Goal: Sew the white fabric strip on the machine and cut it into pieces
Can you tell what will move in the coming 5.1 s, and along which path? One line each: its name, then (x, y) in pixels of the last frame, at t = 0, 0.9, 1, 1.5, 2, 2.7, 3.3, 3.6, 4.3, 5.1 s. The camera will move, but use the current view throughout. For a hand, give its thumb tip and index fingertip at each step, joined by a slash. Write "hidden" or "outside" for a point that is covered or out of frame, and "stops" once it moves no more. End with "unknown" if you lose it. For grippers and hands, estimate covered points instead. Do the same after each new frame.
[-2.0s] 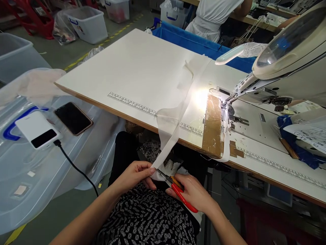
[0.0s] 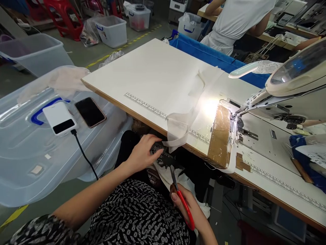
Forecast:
red-handled scissors: (180, 196) (186, 197) (184, 196) (179, 193) (177, 192) (173, 189) (183, 185) (239, 210) (227, 237) (177, 188)
long white fabric strip: (190, 117) (167, 119) (167, 119) (167, 119) (167, 119) (166, 120) (167, 117) (158, 121) (184, 121) (184, 122)
left hand: (162, 149)/(162, 142) (165, 176)/(159, 181) (166, 175)/(161, 180) (167, 169)/(162, 177) (165, 169)/(161, 178) (166, 173)/(160, 181) (175, 154)/(169, 151) (171, 109)/(172, 103) (162, 164)/(157, 168) (161, 167)/(156, 174)
right hand: (170, 194)/(176, 200) (177, 194)/(184, 202) (175, 194)/(184, 203) (169, 198)/(182, 198) (166, 191)/(182, 194) (165, 187)/(179, 191) (172, 179)/(177, 184) (216, 195)/(212, 194) (208, 225)/(207, 230) (165, 189)/(181, 191)

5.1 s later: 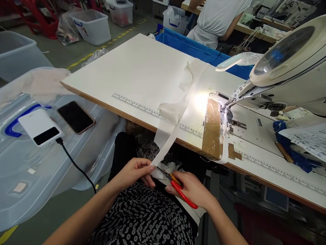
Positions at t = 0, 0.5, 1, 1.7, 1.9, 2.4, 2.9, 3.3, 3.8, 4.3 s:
red-handled scissors: (176, 184) (174, 183) (170, 180) (190, 192) (195, 193) (195, 194) (186, 188) (181, 182) (179, 181) (175, 178)
long white fabric strip: (177, 119) (178, 118) (178, 116) (179, 114) (182, 113) (159, 109) (158, 114) stops
left hand: (158, 166)/(154, 174) (158, 167)/(155, 175) (158, 166)/(153, 175) (164, 145)/(164, 148) (167, 147)/(169, 146) (140, 161)/(140, 161) (167, 165)/(162, 173) (166, 162)/(161, 171) stops
right hand: (164, 187)/(180, 186) (165, 183)/(180, 185) (161, 178)/(176, 180) (179, 188)/(188, 195) (184, 189)/(192, 197) (184, 192)/(190, 199) (174, 187)/(185, 190) (170, 186)/(184, 187) (168, 181)/(183, 183) (167, 178)/(181, 179)

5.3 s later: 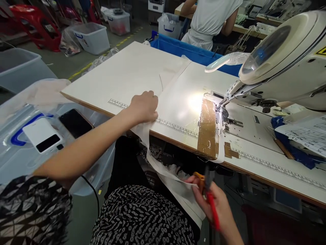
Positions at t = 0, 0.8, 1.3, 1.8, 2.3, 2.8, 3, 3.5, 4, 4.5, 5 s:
red-handled scissors: (209, 193) (199, 204) (193, 210) (173, 186) (171, 185) (169, 182) (167, 181) (176, 190) (190, 198) (183, 199) (177, 189)
long white fabric strip: (148, 124) (158, 133) (168, 124) (166, 122) (166, 121) (166, 122) (166, 121) (168, 114) (147, 108) (151, 113) (152, 113)
left hand: (155, 114)/(155, 104) (157, 116)/(152, 118) (160, 174)/(159, 179) (153, 170)/(151, 177) (152, 169)/(151, 178) (152, 170)/(150, 177) (152, 170)/(149, 179) (148, 148)/(147, 140) (139, 163)/(139, 163) (160, 177)/(158, 184) (161, 170)/(157, 178)

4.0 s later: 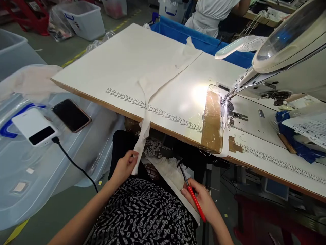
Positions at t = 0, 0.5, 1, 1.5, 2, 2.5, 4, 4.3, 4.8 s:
red-handled scissors: (192, 192) (185, 193) (179, 183) (177, 178) (177, 180) (176, 178) hidden (186, 192) (177, 182)
long white fabric strip: (149, 101) (155, 105) (156, 106) (156, 104) (157, 104) (157, 105) (176, 115) stops
left hand: (140, 157)/(140, 157) (163, 172)/(160, 178) (164, 165)/(159, 172) (163, 159)/(158, 169) (164, 162)/(160, 172) (166, 165)/(161, 174) (162, 170)/(159, 171) (161, 168)/(158, 173) (159, 166)/(156, 173)
right hand: (180, 190)/(191, 196) (173, 194)/(186, 197) (168, 188)/(181, 187) (166, 182)/(182, 182) (166, 180)/(181, 181) (166, 180)/(178, 181) unknown

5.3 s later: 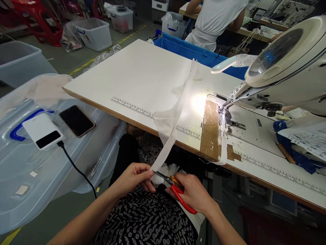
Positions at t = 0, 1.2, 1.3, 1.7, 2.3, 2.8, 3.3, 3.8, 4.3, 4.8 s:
red-handled scissors: (175, 188) (170, 182) (169, 181) (180, 196) (189, 198) (183, 192) (178, 189) (177, 189) (173, 185) (177, 182)
long white fabric strip: (173, 120) (172, 119) (171, 119) (174, 114) (144, 114) (148, 114) stops
left hand: (157, 171)/(154, 180) (155, 169)/(152, 179) (154, 168)/(152, 178) (157, 149)/(157, 141) (149, 171)/(154, 171) (164, 173)/(161, 179) (162, 168)/(157, 176) (160, 166)/(156, 175) (160, 169)/(155, 178) (165, 173)/(160, 180)
right hand: (165, 188)/(182, 189) (164, 182)/(176, 183) (164, 182)/(177, 184) (170, 194)/(183, 198) (177, 197)/(189, 203) (171, 195)/(182, 197) (167, 194)/(181, 194) (165, 191)/(181, 193) (163, 187)/(179, 188) (164, 184)/(176, 187)

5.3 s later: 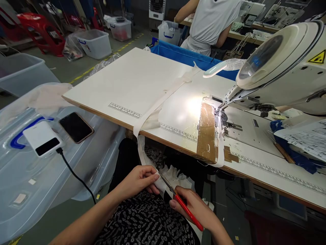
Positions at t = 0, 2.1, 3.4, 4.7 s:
red-handled scissors: (178, 199) (222, 223) (172, 193) (193, 204)
long white fabric strip: (145, 118) (170, 124) (170, 127) (146, 120)
left hand: (163, 174)/(158, 181) (154, 179)/(152, 185) (153, 179)/(151, 188) (140, 172)/(144, 172)
right hand: (167, 203)/(182, 203) (209, 223)/(213, 227) (162, 195)/(179, 197) (180, 204)/(193, 210)

